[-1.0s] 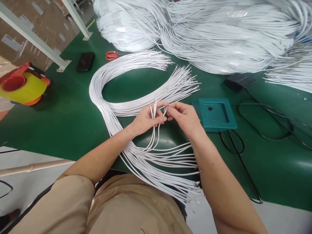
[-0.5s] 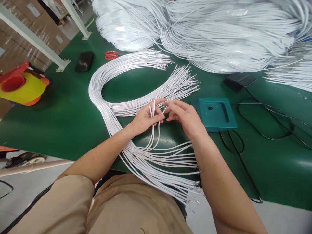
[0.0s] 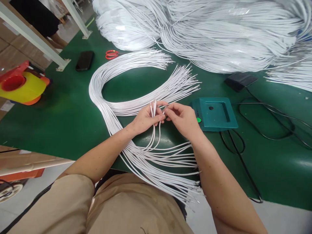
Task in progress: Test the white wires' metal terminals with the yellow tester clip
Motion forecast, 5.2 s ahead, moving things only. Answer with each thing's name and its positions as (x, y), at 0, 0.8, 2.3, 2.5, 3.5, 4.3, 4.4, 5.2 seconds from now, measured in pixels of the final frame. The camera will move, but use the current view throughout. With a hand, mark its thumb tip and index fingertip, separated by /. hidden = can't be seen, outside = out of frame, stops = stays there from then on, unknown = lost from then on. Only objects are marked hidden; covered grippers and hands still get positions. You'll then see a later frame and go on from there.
left hand: (167, 116)/(167, 104) (164, 115)/(163, 105) (172, 125)/(169, 124) (173, 122)/(169, 128) (169, 116)/(164, 100) (165, 115)/(169, 105) (165, 115)/(169, 105) (165, 116)/(164, 105)
right hand: (166, 109)/(164, 113) (182, 109)/(177, 112) (167, 108)/(165, 110) (164, 110)/(165, 111) (168, 107)/(167, 107) (168, 110)/(167, 112) (169, 110)/(169, 113) (181, 110)/(176, 108)

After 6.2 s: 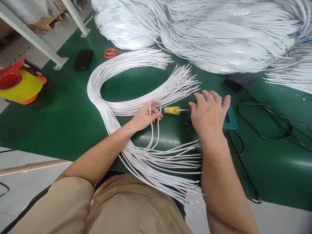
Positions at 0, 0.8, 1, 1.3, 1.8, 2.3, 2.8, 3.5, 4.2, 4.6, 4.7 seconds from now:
left hand: (162, 115)/(162, 105) (165, 116)/(164, 106) (169, 124)/(167, 105) (169, 120)/(169, 109) (168, 116)/(160, 111) (168, 114)/(160, 110) (170, 116)/(159, 114) (166, 114)/(168, 104) (164, 116)/(165, 104) stops
right hand: (193, 101)/(193, 94) (163, 115)/(165, 121) (165, 109)/(163, 112) (166, 110)/(166, 115) (178, 95)/(175, 100) (167, 106)/(167, 109) (168, 101)/(166, 110) (168, 107)/(165, 112) (181, 111)/(176, 108) (180, 109)/(176, 107) (184, 105)/(182, 99)

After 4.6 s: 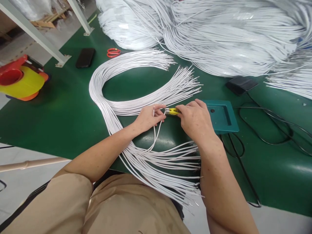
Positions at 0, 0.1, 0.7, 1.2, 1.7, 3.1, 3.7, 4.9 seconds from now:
right hand: (181, 110)/(177, 108) (185, 107)/(184, 100) (171, 112)/(169, 112) (155, 128)/(159, 137) (164, 111)/(167, 114) (168, 107)/(167, 108) (170, 109)/(170, 111) (182, 111)/(177, 111)

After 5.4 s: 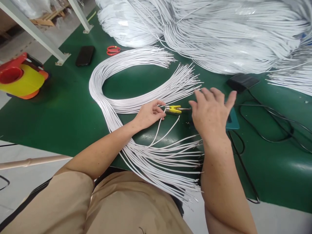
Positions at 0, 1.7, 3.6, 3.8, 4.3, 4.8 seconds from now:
bundle of white wires: (134, 153) (105, 216) hidden (112, 72) (18, 47) (18, 47)
left hand: (165, 116)/(165, 106) (140, 213)/(160, 193) unknown
right hand: (190, 102)/(190, 94) (263, 157)/(252, 152) (263, 157)/(258, 155) (262, 156)/(257, 155) (263, 156)/(257, 155) (264, 157)/(255, 155)

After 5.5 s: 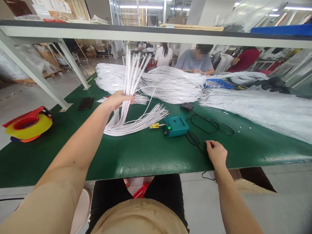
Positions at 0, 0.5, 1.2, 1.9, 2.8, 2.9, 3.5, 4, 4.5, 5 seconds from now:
bundle of white wires: (119, 120) (135, 130) (132, 133) (129, 134) stops
single white wire: hidden hidden hidden (147, 140) (146, 146) (146, 146) (144, 150) stops
left hand: (136, 99)/(134, 98) (153, 106)/(153, 107) (152, 121)/(152, 122) (149, 127)/(144, 127) (148, 126)/(143, 126) (148, 125)/(143, 126) (150, 126)/(144, 127) (149, 129)/(150, 122) stops
right hand: (207, 142)/(205, 143) (207, 141)/(207, 143) (146, 112)/(150, 119) (145, 118)/(149, 123) (145, 119)/(148, 123) (146, 118)/(149, 123) (149, 121)/(147, 120) (149, 124)/(152, 125) (148, 125)/(148, 128) (158, 124)/(158, 123)

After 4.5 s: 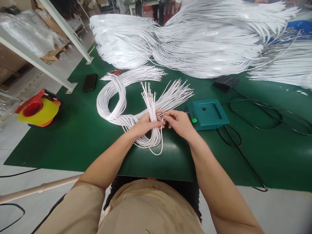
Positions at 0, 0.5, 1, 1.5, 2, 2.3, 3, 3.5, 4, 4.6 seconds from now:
single white wire: (157, 155) (159, 150) (159, 151) (159, 151) (159, 152) (162, 159) (166, 161) stops
left hand: (164, 123)/(165, 113) (166, 119)/(164, 110) (165, 120)/(164, 111) (165, 121)/(164, 113) (163, 121)/(162, 115) (163, 119)/(163, 114) (165, 119)/(165, 117) (167, 119)/(161, 118) (166, 117)/(157, 117) (167, 120)/(159, 119)
right hand: (163, 116)/(163, 121) (178, 114)/(177, 112) (177, 114)/(175, 113) (188, 105)/(190, 99) (158, 133)/(160, 137) (159, 148)/(165, 155) (164, 111)/(164, 112) (164, 109)/(166, 112) (165, 111)/(167, 116) (166, 107)/(164, 113)

